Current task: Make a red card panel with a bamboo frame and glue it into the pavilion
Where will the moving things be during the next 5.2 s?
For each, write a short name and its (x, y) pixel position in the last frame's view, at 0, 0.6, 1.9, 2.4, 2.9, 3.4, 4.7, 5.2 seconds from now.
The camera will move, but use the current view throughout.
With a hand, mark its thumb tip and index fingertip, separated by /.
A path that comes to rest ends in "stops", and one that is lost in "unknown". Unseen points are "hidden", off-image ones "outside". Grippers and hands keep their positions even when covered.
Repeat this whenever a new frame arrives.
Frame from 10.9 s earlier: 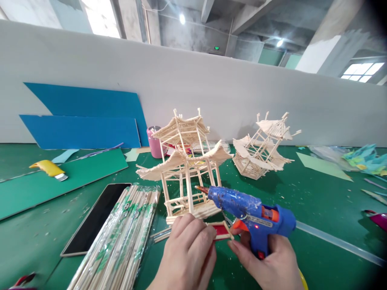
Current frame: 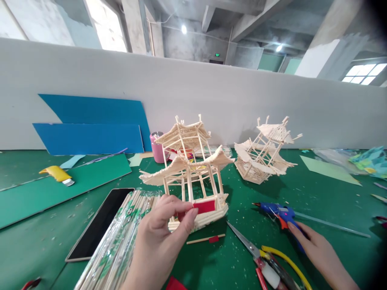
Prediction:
red card panel with bamboo frame: (200, 208) (198, 183) (199, 171) stops
left hand: (193, 211)/(197, 214) (197, 182)/(196, 185) (192, 175)/(194, 177) (192, 174)/(193, 175) stops
right hand: (288, 223)/(287, 225) (234, 194)/(233, 199) (211, 173)/(209, 175) (212, 172)/(208, 172) stops

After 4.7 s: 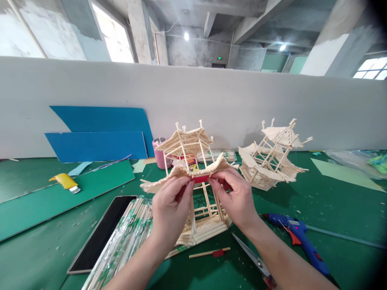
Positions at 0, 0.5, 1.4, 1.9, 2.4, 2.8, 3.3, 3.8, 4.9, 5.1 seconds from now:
left hand: (191, 185)/(195, 184) (191, 184)/(194, 184) (192, 183)/(195, 185) (192, 184)/(196, 185) (193, 184)/(197, 188) (192, 184)/(195, 183) (197, 183)/(204, 181) (198, 183)/(204, 180) (197, 182)/(204, 177) (198, 182)/(203, 176)

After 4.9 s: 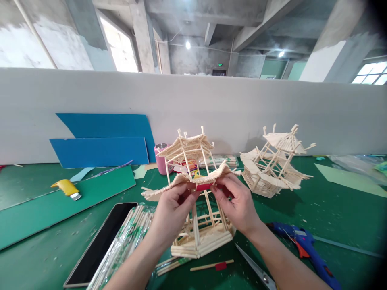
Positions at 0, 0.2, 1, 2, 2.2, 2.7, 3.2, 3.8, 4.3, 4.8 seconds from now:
left hand: (200, 190)/(206, 185) (200, 190)/(205, 184) (195, 192)/(194, 189) (196, 191)/(196, 191) (195, 191)/(197, 192) (194, 191)/(192, 190) (192, 189)/(192, 178) (195, 185)/(196, 185) stops
right hand: (215, 188)/(210, 185) (215, 188)/(210, 185) (217, 187)/(212, 187) (217, 187)/(212, 186) (217, 188)/(212, 186) (217, 187)/(214, 185) (218, 187)/(213, 172) (216, 181)/(212, 177) stops

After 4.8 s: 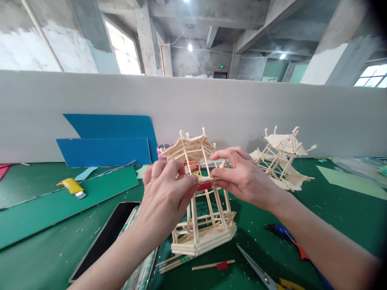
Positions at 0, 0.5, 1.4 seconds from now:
left hand: (195, 183)/(198, 184) (194, 183)/(197, 184) (190, 189)/(194, 171)

